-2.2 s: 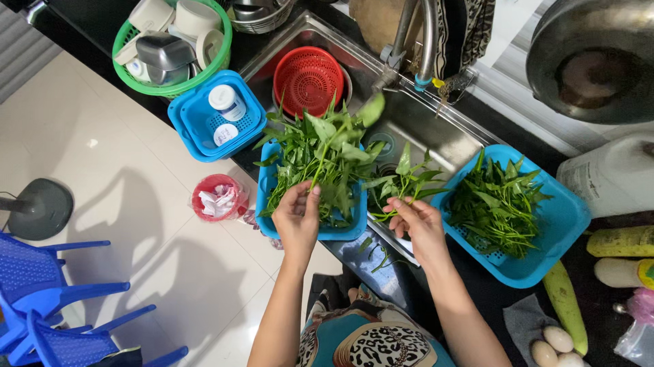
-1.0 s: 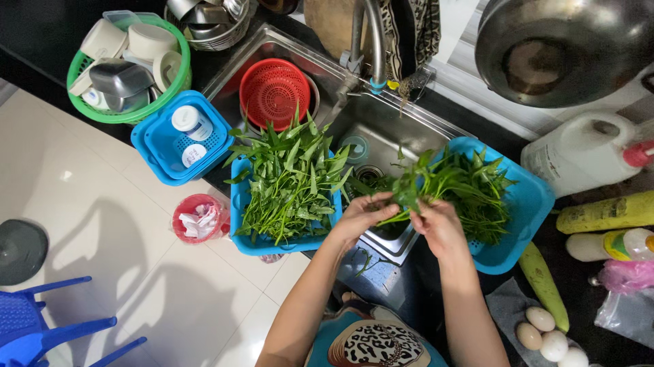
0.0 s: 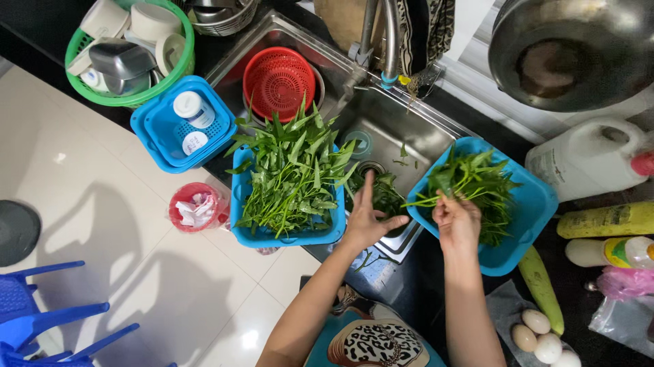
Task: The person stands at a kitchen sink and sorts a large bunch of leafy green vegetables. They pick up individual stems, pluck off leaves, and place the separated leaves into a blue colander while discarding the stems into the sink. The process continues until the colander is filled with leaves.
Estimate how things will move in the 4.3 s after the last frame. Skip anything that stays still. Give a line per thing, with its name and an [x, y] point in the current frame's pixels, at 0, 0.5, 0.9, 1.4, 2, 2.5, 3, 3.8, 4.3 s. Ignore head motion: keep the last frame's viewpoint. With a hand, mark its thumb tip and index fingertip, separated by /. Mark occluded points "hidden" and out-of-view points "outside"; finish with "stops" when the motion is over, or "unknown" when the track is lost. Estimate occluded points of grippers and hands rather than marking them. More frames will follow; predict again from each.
bunch of leafy green stems: [465, 179] [469, 180] [535, 163] [472, 188] hidden hidden hidden hidden hidden
bunch of leafy green stems: hidden hidden hidden hidden [402, 169] [435, 178] [452, 189] [394, 191] [363, 190]
left hand: [402, 219]/[374, 177] [403, 208]/[410, 209] [393, 235]/[366, 200] [294, 205]/[286, 203] [372, 223]/[374, 209] [375, 196]/[383, 192] [390, 202]/[381, 199] [280, 211]/[276, 208] [306, 221]/[298, 216]
right hand: [445, 194]/[443, 191] [452, 187]/[450, 187] [523, 187]/[526, 189] [490, 204]/[502, 185] [393, 195]/[385, 194] [427, 197]/[418, 206] [433, 205]/[424, 211] [380, 215]/[373, 218] [354, 215]/[348, 214]

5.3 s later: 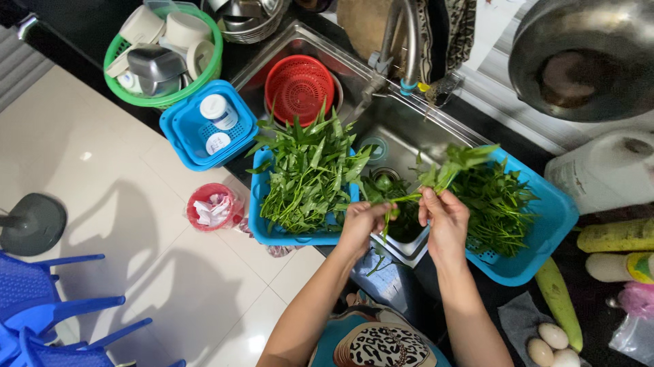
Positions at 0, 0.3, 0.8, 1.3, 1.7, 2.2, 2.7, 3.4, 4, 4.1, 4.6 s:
bunch of leafy green stems: [448, 173] [443, 177] [468, 172] [540, 191] [482, 185] [415, 190] [416, 182] [436, 185] [474, 188] [457, 194] [420, 193]
left hand: [386, 206]/[390, 209] [412, 210]/[406, 193] [411, 214]/[405, 215] [422, 227]/[391, 197] [298, 206]/[298, 203] [290, 209]/[288, 203] [373, 224]/[377, 220] [397, 209]/[394, 214] [340, 204]/[337, 196] [292, 205]/[289, 199] [303, 211]/[294, 206]
right hand: [431, 192]/[425, 192] [430, 202]/[424, 202] [446, 189]/[438, 191] [511, 196]/[500, 200] [456, 205]/[454, 205] [394, 215]/[392, 212] [400, 207]/[393, 200] [412, 212]/[411, 210] [434, 205]/[433, 208] [423, 209]/[421, 211] [394, 218]/[390, 215]

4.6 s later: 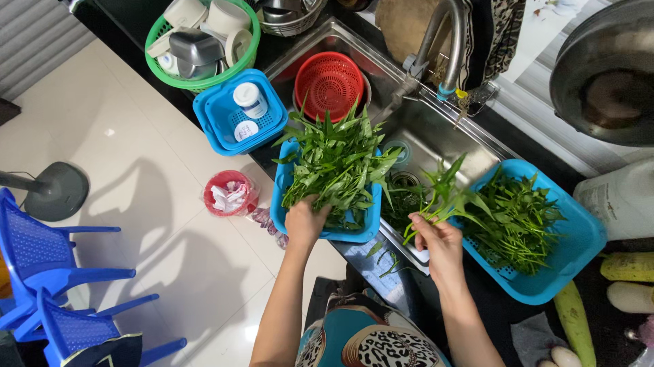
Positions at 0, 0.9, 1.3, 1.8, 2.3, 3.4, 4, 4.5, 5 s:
bunch of leafy green stems: [446, 198] [429, 176] [451, 184] [459, 176] [499, 202] [508, 207] stops
leafy green sprig: hidden hidden hidden hidden hidden [316, 198] [333, 197] [402, 192] [437, 205]
left hand: [326, 204]/[317, 198] [374, 227]/[377, 221] [385, 231]/[391, 226] [410, 226]/[412, 223] [408, 196]/[416, 202] [294, 214]/[288, 205] [319, 208]/[312, 204] [380, 210]/[385, 200] [397, 224]/[411, 206]
right hand: [417, 219]/[413, 217] [423, 194]/[411, 191] [438, 196]/[429, 206] [435, 197]/[428, 203] [457, 215]/[450, 220] [527, 241]/[541, 212] [377, 237]/[382, 233] [414, 219]/[411, 214] [423, 217]/[423, 209]

